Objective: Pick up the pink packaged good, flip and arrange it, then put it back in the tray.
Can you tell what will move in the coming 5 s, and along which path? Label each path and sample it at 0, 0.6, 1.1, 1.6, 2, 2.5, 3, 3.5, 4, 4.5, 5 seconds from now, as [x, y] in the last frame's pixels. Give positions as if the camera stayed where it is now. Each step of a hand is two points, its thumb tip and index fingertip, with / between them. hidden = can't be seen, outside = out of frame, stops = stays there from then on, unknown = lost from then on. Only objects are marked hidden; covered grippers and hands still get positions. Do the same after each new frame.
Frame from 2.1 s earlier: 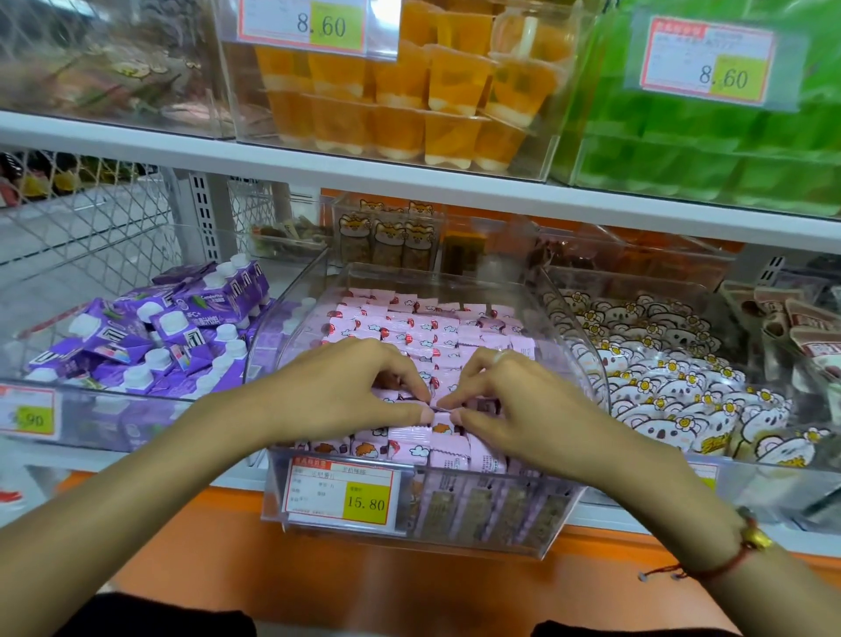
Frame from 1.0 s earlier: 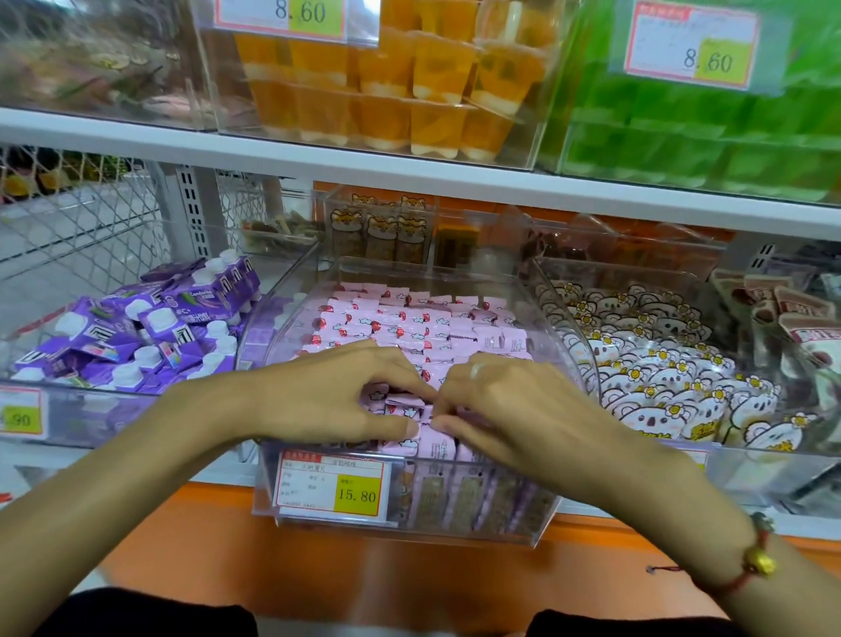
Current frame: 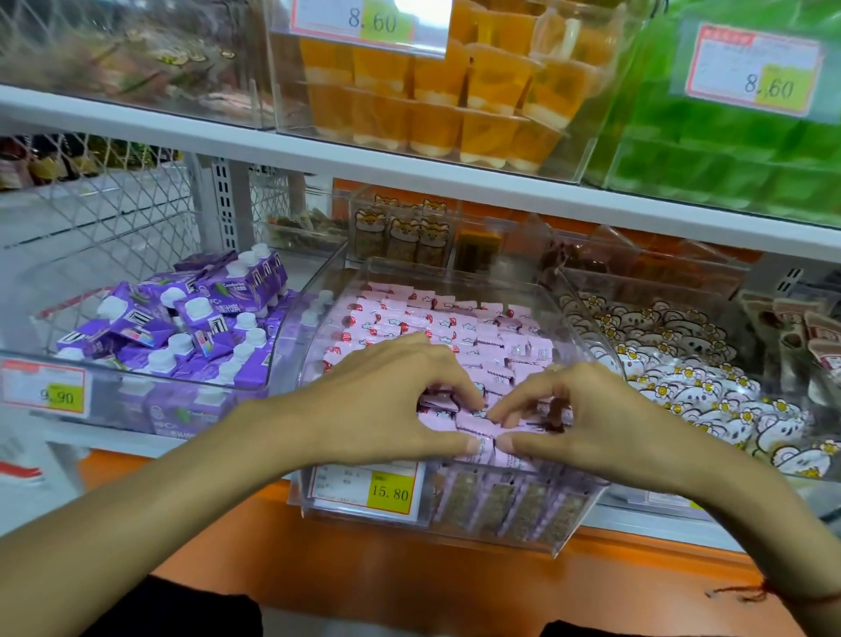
pink wrapped snack bar: [463, 475] [470, 462] [456, 319] [493, 336] [504, 314] [523, 351] [473, 450] [460, 482] [437, 484] stops
pink wrapped snack bar: [497, 493] [497, 493] [497, 493] [497, 493] [497, 493] [497, 493] [497, 493] [497, 493] [497, 493] [497, 493] [484, 481]
left hand: [490, 444]/[488, 405] [480, 408]/[485, 415] [395, 257]/[419, 266] [459, 359]/[490, 303] [477, 326]/[490, 321] [475, 441]/[473, 417] [461, 439]/[466, 408] [463, 440]/[467, 397] [442, 476]/[458, 400] [461, 434]/[472, 413] [459, 431]/[462, 419]
right hand: [493, 441]/[485, 423] [485, 440]/[457, 417] [489, 430]/[479, 347] [531, 320]/[506, 328] [531, 311]/[506, 292] [537, 332]/[557, 306] [462, 419]/[473, 379] [463, 436]/[448, 420] [457, 472]/[437, 421] [488, 435]/[477, 411] [478, 428]/[498, 427]

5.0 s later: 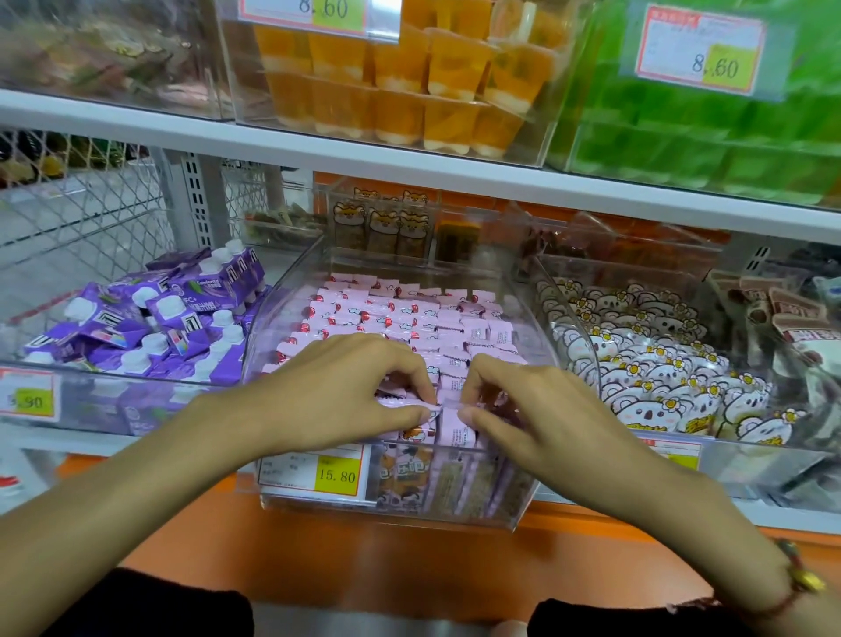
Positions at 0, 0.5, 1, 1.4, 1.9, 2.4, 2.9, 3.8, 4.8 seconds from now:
pink wrapped snack bar: [451, 460] [462, 408] [494, 322] [441, 319] [497, 318] [466, 371] [449, 469] stops
pink wrapped snack bar: hidden hidden hidden hidden hidden hidden hidden [455, 403] [466, 310]
left hand: [434, 415]/[436, 404] [432, 416]/[437, 409] [435, 313]/[447, 291] [413, 302]/[432, 327] [427, 372]/[443, 372] [428, 421]/[436, 406] [425, 422]/[430, 407] [457, 409]/[457, 372] [450, 318]/[460, 300]
right hand: [450, 411]/[470, 409] [479, 353]/[481, 357] [566, 274]/[556, 272] [478, 336]/[504, 253] [488, 328]/[486, 314] [446, 374]/[459, 304] [451, 421]/[435, 419] [448, 390]/[451, 399] [536, 283]/[521, 287]

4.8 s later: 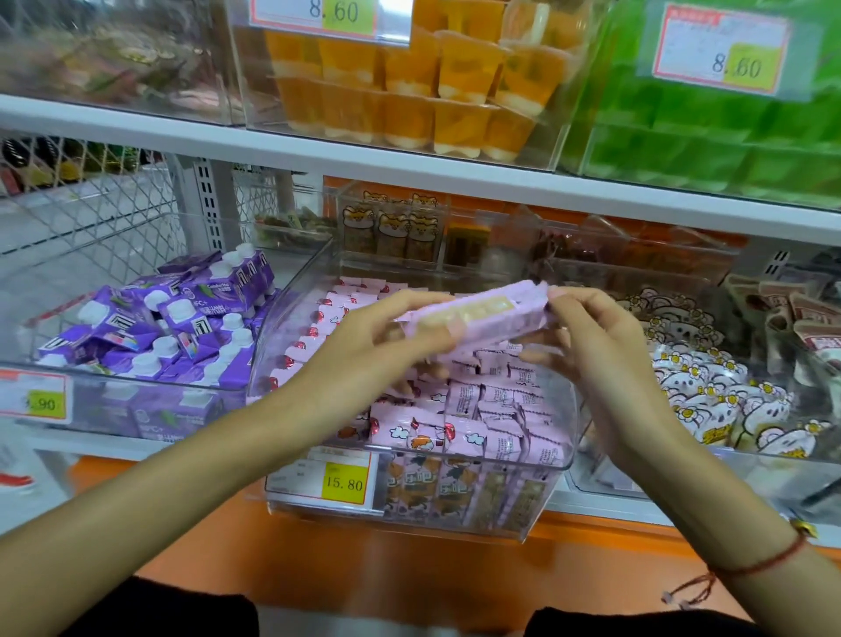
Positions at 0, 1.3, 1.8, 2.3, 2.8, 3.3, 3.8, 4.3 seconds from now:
pink wrapped snack bar: [476, 317] [482, 354] [455, 411] [466, 408] stops
pink wrapped snack bar: hidden hidden hidden [466, 391] [466, 391] [467, 364] [504, 326] [451, 336]
left hand: [460, 325]/[470, 306] [445, 401]/[435, 388] [443, 402]/[435, 386] [462, 389]/[459, 352] [467, 397]/[455, 357] [465, 399]/[450, 360] [476, 327]/[470, 300] [429, 289]/[448, 319]
right hand: [548, 289]/[532, 293] [479, 342]/[486, 294] [457, 394]/[442, 396] [468, 358]/[470, 346] [452, 390]/[457, 379] [465, 329]/[470, 331] [564, 290]/[546, 296] [458, 361]/[443, 287]

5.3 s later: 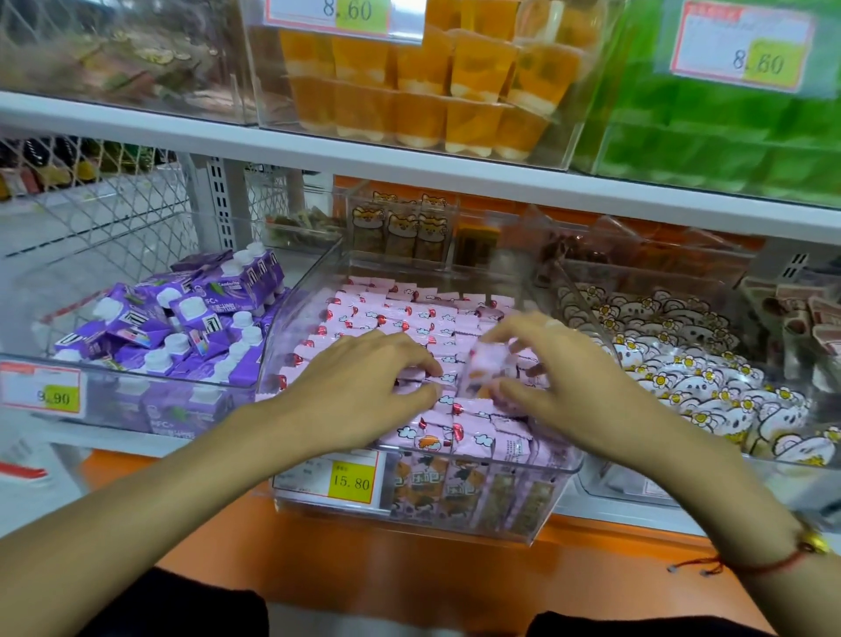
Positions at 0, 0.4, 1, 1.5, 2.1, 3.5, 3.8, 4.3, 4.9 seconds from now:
pink wrapped snack bar: [485, 368] [476, 389] [477, 384] [477, 384] [477, 384] hidden hidden hidden hidden
pink wrapped snack bar: hidden hidden [477, 367] [504, 308] [469, 309] [474, 376] [478, 376] hidden hidden
pink wrapped snack bar: hidden hidden hidden hidden hidden hidden hidden [477, 352] [516, 286]
left hand: [443, 381]/[445, 368] [461, 378]/[455, 358] [484, 401]/[475, 356] [481, 402]/[471, 375] [432, 291]/[452, 299] [456, 360]/[460, 343] [459, 368]/[471, 352] [458, 367]/[470, 346] [469, 331]/[454, 293]
right hand: [484, 378]/[472, 337] [485, 369]/[454, 349] [460, 360]/[462, 354] [548, 252]/[534, 249] [530, 288]/[530, 246] [495, 366]/[469, 366] [490, 333]/[474, 336] [468, 336]/[473, 341] [567, 241]/[564, 245]

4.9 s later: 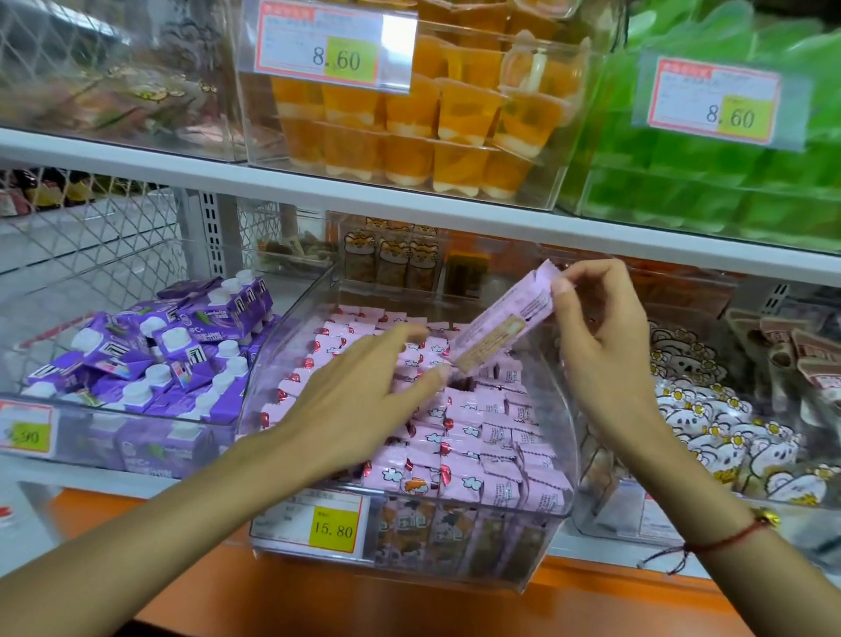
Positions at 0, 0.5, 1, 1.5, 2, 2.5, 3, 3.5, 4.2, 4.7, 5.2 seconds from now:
pink wrapped snack bar: [503, 322] [446, 343] [476, 319] [497, 323] [464, 393] hidden hidden hidden hidden hidden hidden
pink wrapped snack bar: hidden hidden hidden hidden hidden hidden [458, 374] [492, 304] [441, 329] [478, 317] [474, 320]
left hand: [456, 369]/[442, 327] [423, 320]/[429, 322] [468, 369]/[461, 335] [433, 394]/[438, 355] [429, 397]/[433, 367] [449, 392]/[455, 385] [446, 391]/[454, 376] [443, 380]/[454, 367] [417, 291]/[432, 319] [427, 377]/[441, 362] [434, 387]/[452, 374]
right hand: [553, 279]/[550, 283] [467, 359]/[475, 282] [463, 334]/[456, 316] [495, 310]/[531, 280] [473, 383]/[440, 378] [464, 364]/[455, 351] [455, 357]/[451, 360] [549, 266]/[530, 273] [448, 351]/[430, 289] [476, 321]/[486, 299] [477, 313]/[491, 264]

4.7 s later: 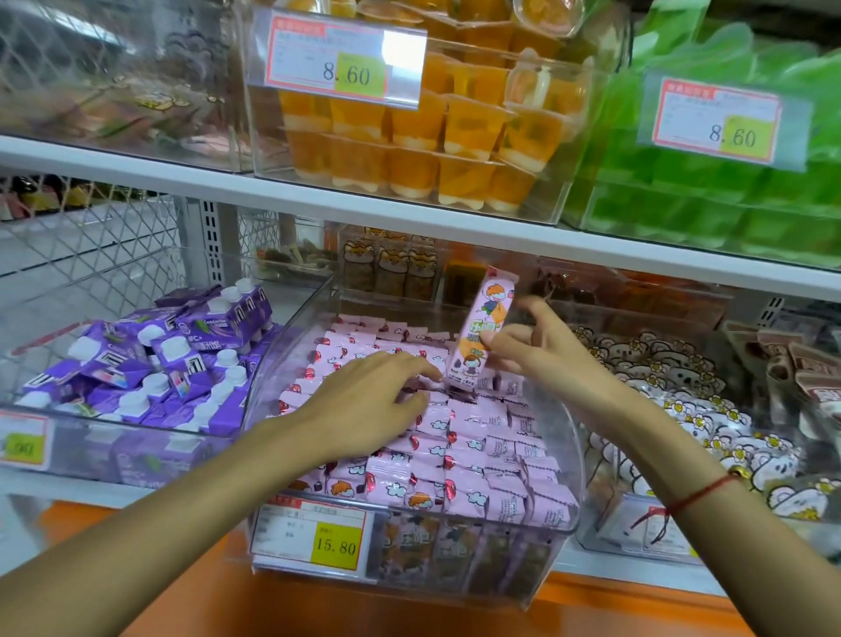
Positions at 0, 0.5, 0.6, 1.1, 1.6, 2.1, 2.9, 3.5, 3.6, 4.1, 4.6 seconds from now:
pink wrapped snack bar: [481, 328] [476, 331] [465, 340] [460, 387] [462, 385] hidden hidden hidden hidden hidden hidden
pink wrapped snack bar: hidden hidden hidden hidden hidden [461, 370] [496, 317] [446, 346] [450, 334] [474, 320] [466, 376]
left hand: [429, 388]/[443, 373] [437, 399]/[453, 385] [438, 399]/[455, 385] [436, 395]/[453, 379] [441, 386]/[457, 371] [443, 385]/[460, 367] [454, 331]/[432, 294] [430, 307]/[429, 353] [408, 285]/[436, 337] [422, 386]/[436, 373] [422, 386]/[432, 359]
right hand: [479, 332]/[488, 310] [479, 324]/[493, 275] [465, 344]/[470, 299] [485, 377]/[444, 374] [483, 364]/[453, 368] [449, 361]/[452, 362] [542, 289]/[538, 285] [449, 359]/[423, 300] [448, 351]/[438, 314] [467, 318]/[489, 278] [491, 364]/[454, 364]

